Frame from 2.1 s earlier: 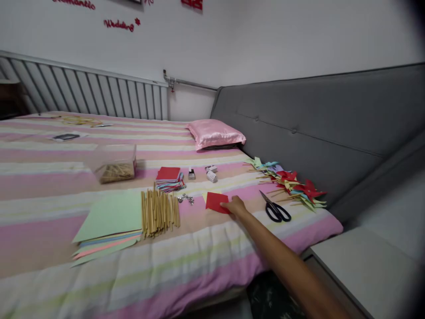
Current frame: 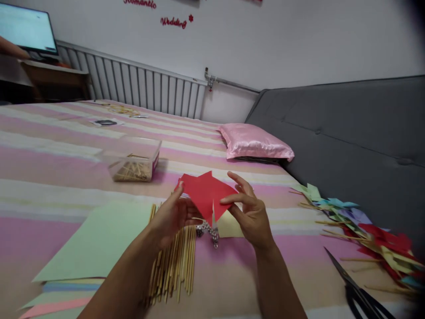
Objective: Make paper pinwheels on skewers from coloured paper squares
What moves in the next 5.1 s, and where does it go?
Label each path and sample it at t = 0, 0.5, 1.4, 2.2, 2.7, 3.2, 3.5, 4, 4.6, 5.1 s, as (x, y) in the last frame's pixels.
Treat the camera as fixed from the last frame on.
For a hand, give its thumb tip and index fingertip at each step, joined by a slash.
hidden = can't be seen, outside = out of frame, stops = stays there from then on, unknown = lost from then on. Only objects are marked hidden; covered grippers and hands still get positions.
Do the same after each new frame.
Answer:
red paper square with diagonal cuts: (209, 195) (208, 211) (210, 208) (203, 208) (208, 214) (209, 216) (209, 216) (209, 215) (209, 215) (206, 209)
left hand: (189, 183)/(209, 202) (205, 201)/(210, 201) (211, 208)/(223, 203) (198, 197)/(203, 205) (208, 206)/(210, 209) (212, 213)/(211, 213) (213, 216)/(211, 215) (214, 219)/(211, 215) (215, 220)/(210, 219) (212, 207)/(210, 208)
right hand: (229, 200)/(224, 201) (225, 207)/(221, 213) (214, 208)/(208, 196) (215, 216)/(214, 218) (212, 213)/(217, 219) (212, 213)/(216, 219) (213, 214)/(216, 220) (213, 212)/(217, 218) (213, 210)/(217, 216) (213, 209)/(217, 188)

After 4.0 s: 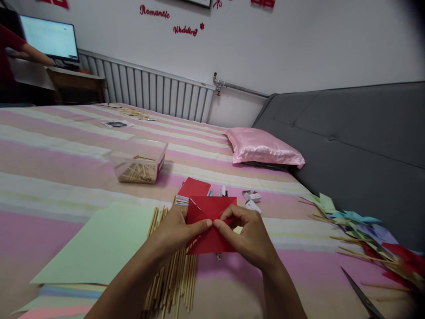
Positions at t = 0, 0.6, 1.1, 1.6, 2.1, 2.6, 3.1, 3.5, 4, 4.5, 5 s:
red paper square with diagonal cuts: (212, 223) (212, 223) (210, 216) (213, 216) (201, 208) (196, 204) (204, 205) (206, 205) (209, 205) (207, 205) (213, 209)
left hand: (219, 229)/(215, 223) (219, 230)/(214, 228) (217, 216)/(214, 216) (218, 216)/(216, 211) (203, 203)/(200, 200) (196, 198)/(194, 194) (205, 203)/(204, 203) (208, 202)/(206, 204) (211, 205)/(205, 209) (208, 203)/(206, 199) (215, 207)/(212, 206)
right hand: (217, 221)/(221, 228) (218, 218)/(222, 226) (217, 218)/(222, 194) (221, 210)/(233, 183) (224, 209)/(236, 182) (210, 228)/(200, 216) (210, 220)/(210, 221) (212, 211)/(217, 217) (213, 210)/(218, 216) (215, 210)/(236, 186) (218, 208)/(217, 210)

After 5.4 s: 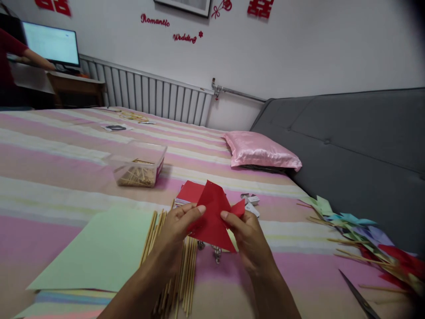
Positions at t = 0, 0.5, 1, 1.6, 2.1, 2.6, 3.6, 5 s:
red paper square with diagonal cuts: (213, 215) (215, 227) (210, 221) (211, 221) (211, 220) (191, 204) (205, 206) (211, 211)
left hand: (210, 208)/(214, 212) (220, 225)/(219, 222) (213, 218)/(211, 217) (214, 218)/(212, 217) (213, 217)/(210, 216) (192, 199)/(191, 196) (208, 207)/(204, 205) (213, 210)/(212, 210)
right hand: (222, 210)/(223, 216) (216, 224)/(220, 230) (217, 219)/(213, 211) (220, 213)/(221, 217) (225, 207)/(223, 206) (207, 232)/(200, 216) (210, 212)/(213, 221) (215, 211)/(215, 214)

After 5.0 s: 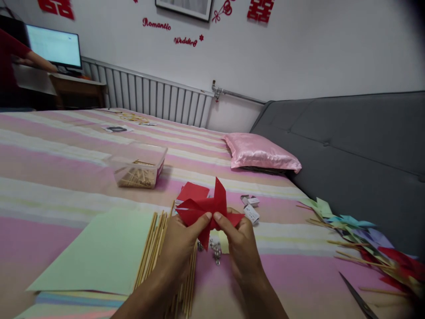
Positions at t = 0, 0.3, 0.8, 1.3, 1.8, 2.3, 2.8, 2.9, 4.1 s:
red paper square with diagonal cuts: (212, 213) (214, 216) (215, 230) (215, 237) (211, 223) (205, 216) (197, 208) (199, 208) (209, 207)
left hand: (213, 212)/(212, 211) (217, 214)/(216, 212) (218, 225)/(212, 230) (216, 237)/(210, 242) (211, 221)/(207, 223) (207, 214)/(202, 218) (198, 205)/(198, 208) (202, 206)/(199, 211) (209, 213)/(210, 212)
right hand: (215, 212)/(215, 216) (218, 211)/(217, 216) (218, 227)/(221, 234) (214, 233)/(226, 243) (217, 219)/(216, 220) (222, 214)/(223, 206) (200, 234)/(195, 225) (199, 231)/(197, 227) (210, 216)/(212, 223)

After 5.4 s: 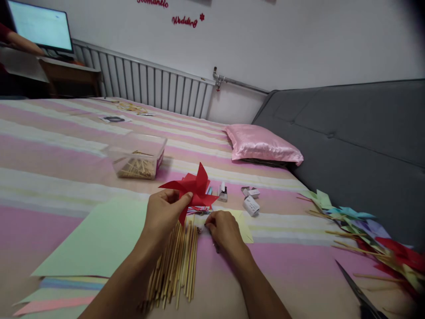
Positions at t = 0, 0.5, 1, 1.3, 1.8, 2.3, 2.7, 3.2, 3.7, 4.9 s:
right hand: (211, 225)/(206, 226) (214, 218)/(209, 222) (217, 218)/(210, 217) (217, 222)/(210, 221) (217, 219)/(210, 219) (209, 221)/(201, 219) (213, 225)/(206, 224) (212, 222)/(207, 221) (213, 222)/(207, 222) (216, 216)/(214, 214)

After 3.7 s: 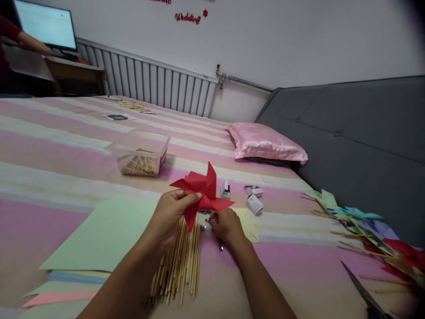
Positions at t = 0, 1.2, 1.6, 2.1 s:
right hand: (216, 220)/(210, 220) (219, 214)/(217, 212) stops

